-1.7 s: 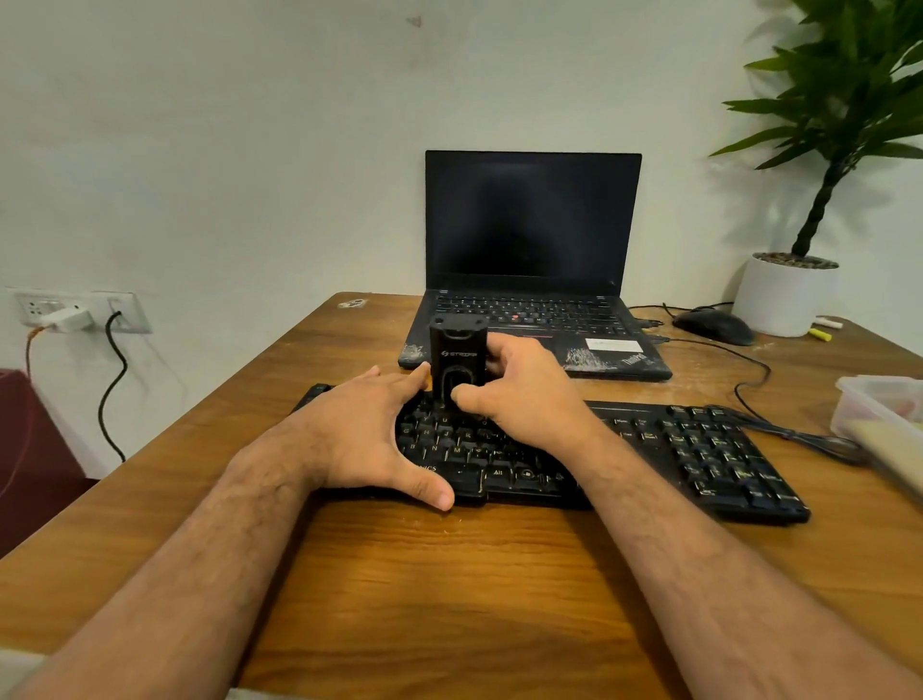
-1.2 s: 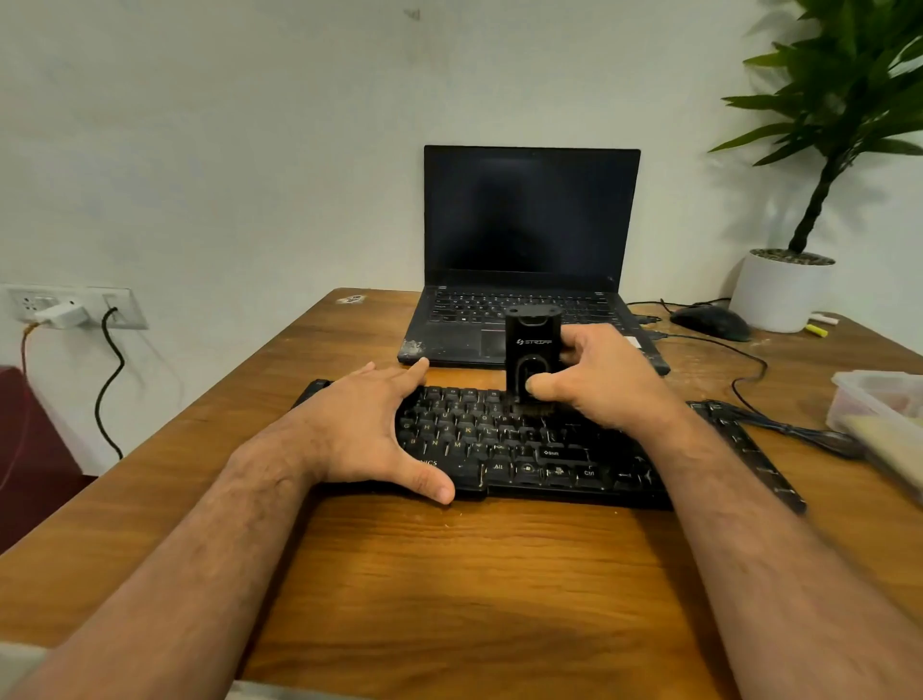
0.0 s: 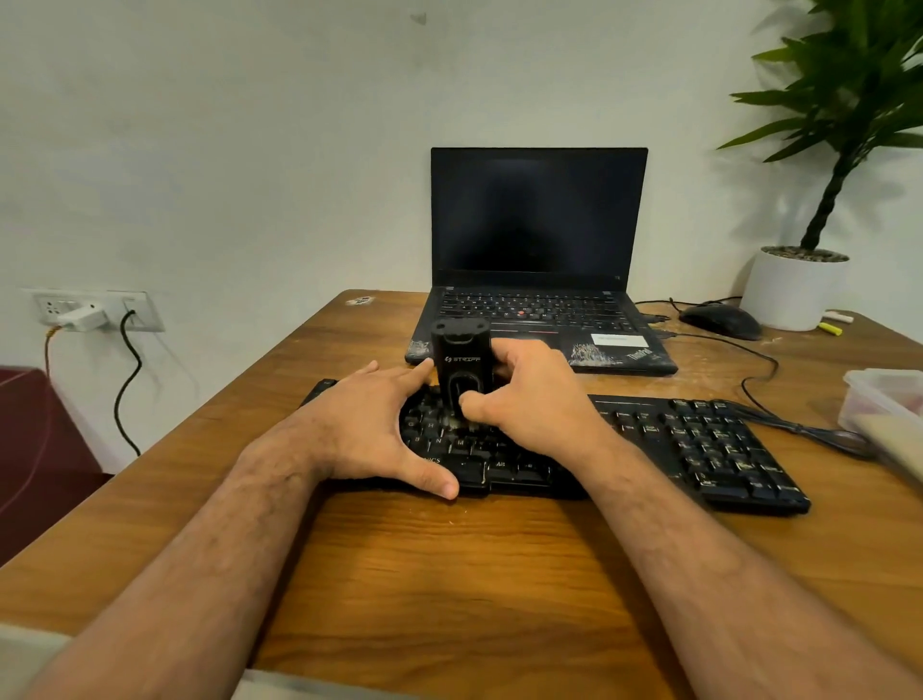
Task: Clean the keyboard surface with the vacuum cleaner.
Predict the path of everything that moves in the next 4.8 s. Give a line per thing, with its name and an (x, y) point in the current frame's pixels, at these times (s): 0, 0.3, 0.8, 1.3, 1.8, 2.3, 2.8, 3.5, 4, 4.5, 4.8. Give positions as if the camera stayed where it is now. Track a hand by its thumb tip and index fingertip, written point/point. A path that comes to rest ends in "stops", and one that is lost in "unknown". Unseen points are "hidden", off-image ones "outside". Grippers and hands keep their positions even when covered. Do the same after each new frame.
black handheld keyboard cleaner brush: (463, 369) (485, 364) (466, 397) (481, 407) (485, 364) (472, 364) (483, 371) (500, 363) (510, 356) (536, 341) (550, 337)
left hand: (458, 486)/(453, 367) (456, 484)/(439, 357) (457, 484)/(455, 369) (455, 486)/(446, 365) (461, 483)/(448, 354) (464, 491)/(457, 363) (464, 491)/(451, 354) (469, 493)/(454, 350) stops
right hand: (460, 399)/(453, 364) (479, 397)/(469, 360) (478, 432)/(452, 401) (501, 441)/(471, 414) (481, 403)/(465, 362) (468, 400)/(455, 365) (482, 405)/(469, 368) (496, 395)/(491, 366) (502, 383)/(499, 352) (524, 370)/(526, 342) (537, 366)/(542, 339)

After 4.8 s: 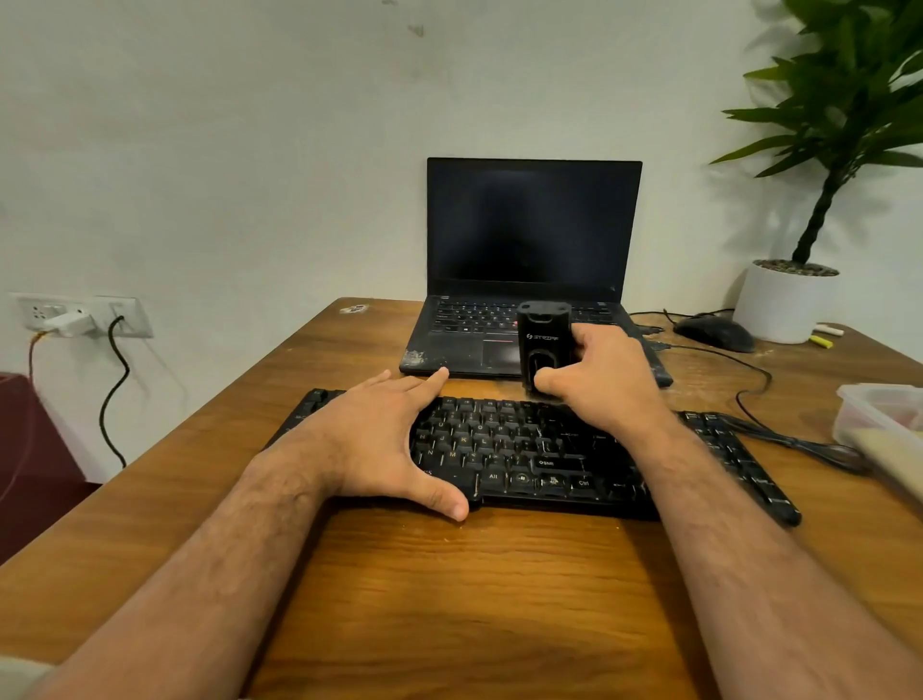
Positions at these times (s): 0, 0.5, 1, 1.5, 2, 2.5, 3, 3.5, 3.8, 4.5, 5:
black handheld keyboard cleaner brush: (547, 349) (550, 368) (530, 383) (541, 399) (540, 398) (558, 378) (564, 395) (590, 373) (571, 399) (540, 410) (546, 417)
left hand: (465, 513)/(449, 363) (469, 509)/(449, 361) (467, 507)/(449, 365) (468, 510)/(447, 365) (469, 509)/(451, 363) (471, 509)/(452, 364) (473, 513)/(454, 365) (482, 505)/(459, 362) stops
right hand: (534, 378)/(539, 351) (539, 392)/(540, 364) (525, 418)/(518, 380) (541, 436)/(527, 402) (539, 431)/(523, 392) (547, 405)/(546, 368) (560, 427)/(549, 383) (573, 409)/(572, 362) (574, 440)/(555, 396) (540, 450)/(524, 403) (552, 458)/(531, 416)

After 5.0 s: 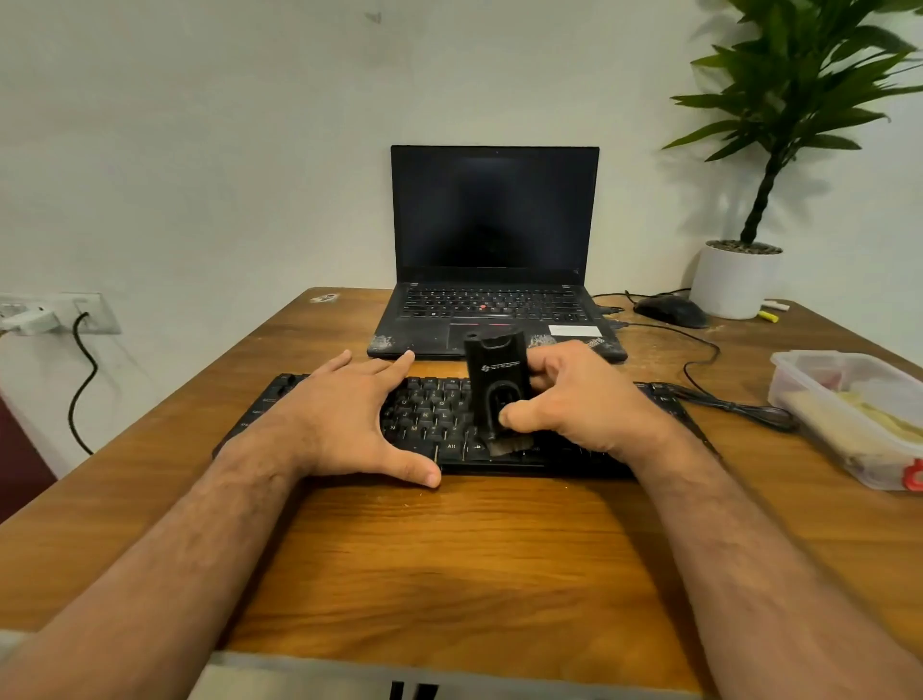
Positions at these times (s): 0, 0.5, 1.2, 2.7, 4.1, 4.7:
black handheld keyboard cleaner brush: (499, 388) (510, 389) (469, 389) (530, 368) (583, 340) (590, 339)
left hand: (440, 475)/(417, 345) (436, 478)/(416, 346) (426, 485)/(419, 349) (487, 485)/(483, 347) (544, 480)/(523, 347) (548, 479)/(524, 345)
right hand: (505, 426)/(485, 388) (515, 427)/(493, 389) (477, 426)/(456, 393) (535, 403)/(515, 366) (572, 368)/(575, 334) (577, 364)/(584, 333)

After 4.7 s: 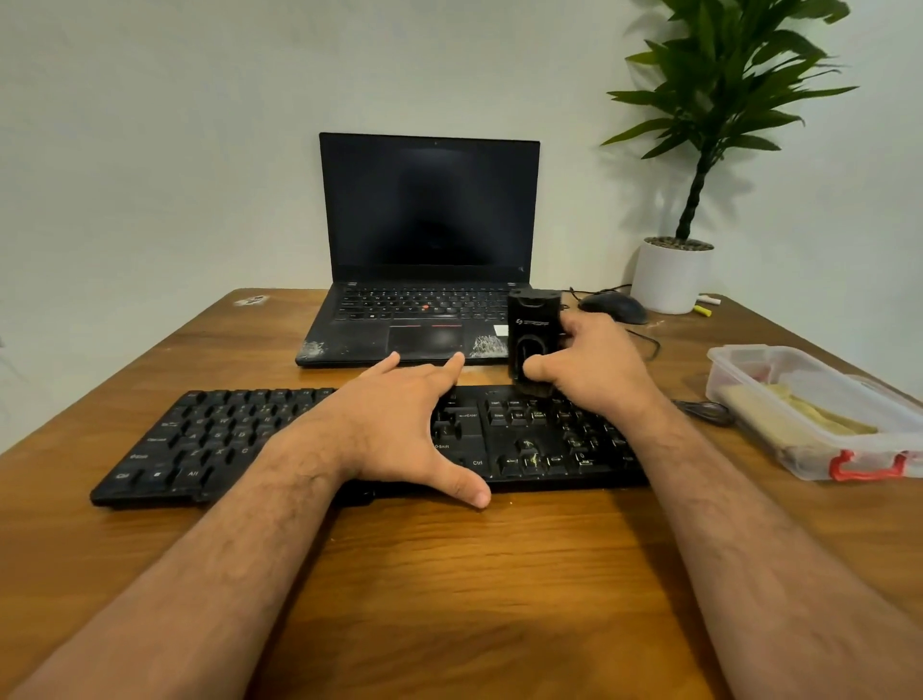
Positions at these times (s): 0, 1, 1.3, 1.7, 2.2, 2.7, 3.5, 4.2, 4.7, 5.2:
black handheld keyboard cleaner brush: (534, 341) (521, 363) (513, 365) (530, 357) (538, 357) (544, 361) (534, 373) (560, 383) (546, 387) (532, 383)
left hand: (491, 497)/(466, 349) (489, 494)/(461, 346) (490, 494)/(461, 348) (491, 494)/(461, 349) (490, 491)/(461, 349) (478, 498)/(457, 347) (473, 481)/(452, 341) (469, 479)/(446, 342) (469, 480)/(444, 344) (476, 476)/(442, 345)
right hand: (521, 367)/(527, 334) (516, 398)/(504, 357) (506, 395)/(498, 351) (519, 383)/(517, 347) (527, 387)/(526, 351) (536, 386)/(533, 349) (531, 411)/(518, 371) (564, 422)/(545, 388) (550, 424)/(531, 388) (533, 419)/(514, 378)

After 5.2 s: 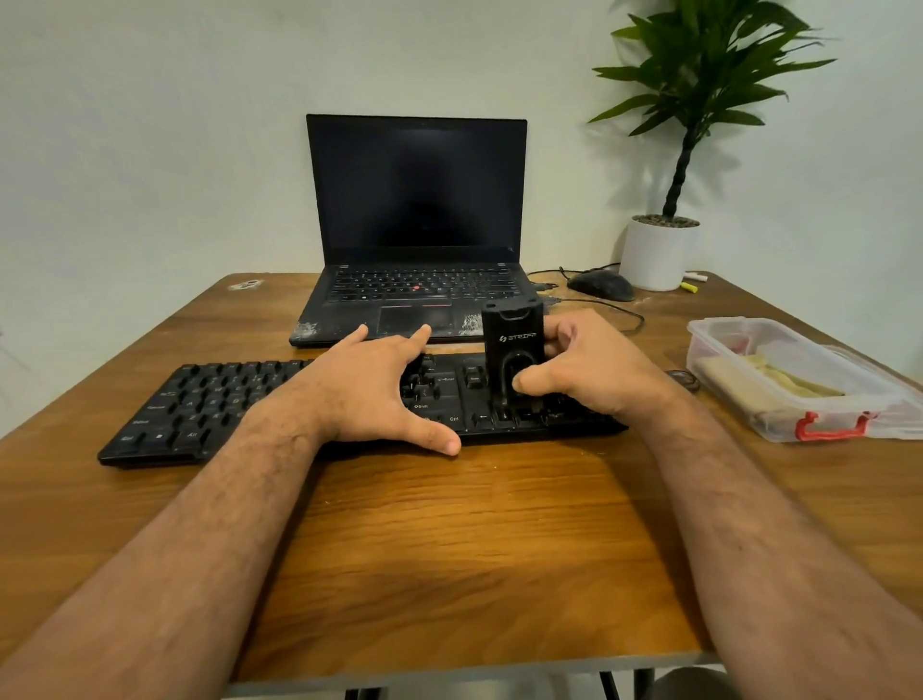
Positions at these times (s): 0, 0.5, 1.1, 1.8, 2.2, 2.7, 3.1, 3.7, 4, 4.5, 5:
black handheld keyboard cleaner brush: (515, 355) (543, 351) (490, 345) (560, 328) (548, 324) (568, 314) (551, 321) (565, 319) (562, 317) (559, 311) (581, 305)
left hand: (461, 443)/(431, 322) (460, 442)/(430, 323) (463, 445)/(432, 326) (532, 444)/(499, 319) (536, 447)/(499, 318) (536, 447)/(506, 333) (535, 445)/(505, 336) (533, 446)/(502, 332) (533, 444)/(500, 331) (532, 447)/(504, 331) (533, 446)/(512, 333)
right hand: (515, 389)/(498, 351) (539, 386)/(525, 349) (479, 374)/(473, 334) (552, 364)/(545, 316) (541, 350)/(539, 306) (557, 337)/(562, 301) (543, 350)/(542, 309) (553, 341)/(558, 304) (551, 340)/(554, 302) (551, 331)/(555, 295) (567, 333)/(574, 299)

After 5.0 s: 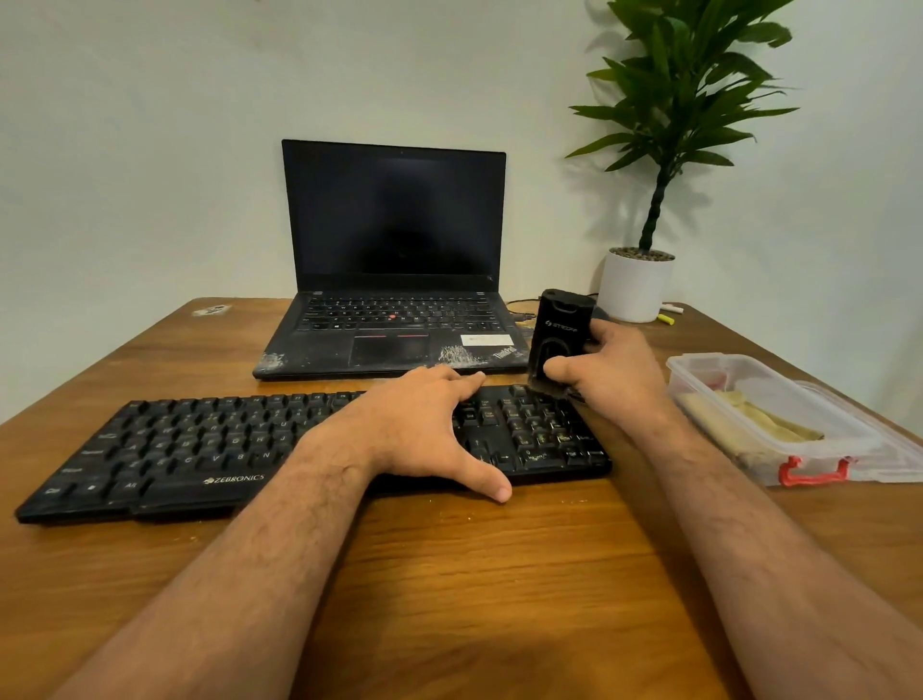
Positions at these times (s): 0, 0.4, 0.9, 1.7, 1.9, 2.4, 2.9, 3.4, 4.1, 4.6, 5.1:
black handheld keyboard cleaner brush: (560, 341) (573, 353) (550, 362) (572, 358) (565, 371) (536, 370) (554, 368) (561, 372) (591, 377) (599, 385) (590, 394)
right hand: (546, 369)/(553, 335) (555, 376)/(562, 337) (536, 387)/(536, 346) (558, 389)/(562, 349) (553, 398)/(555, 357) (528, 400)/(524, 357) (542, 397)/(541, 357) (546, 399)/(550, 358) (577, 406)/(575, 366) (589, 416)/(585, 381) (584, 430)/(572, 393)

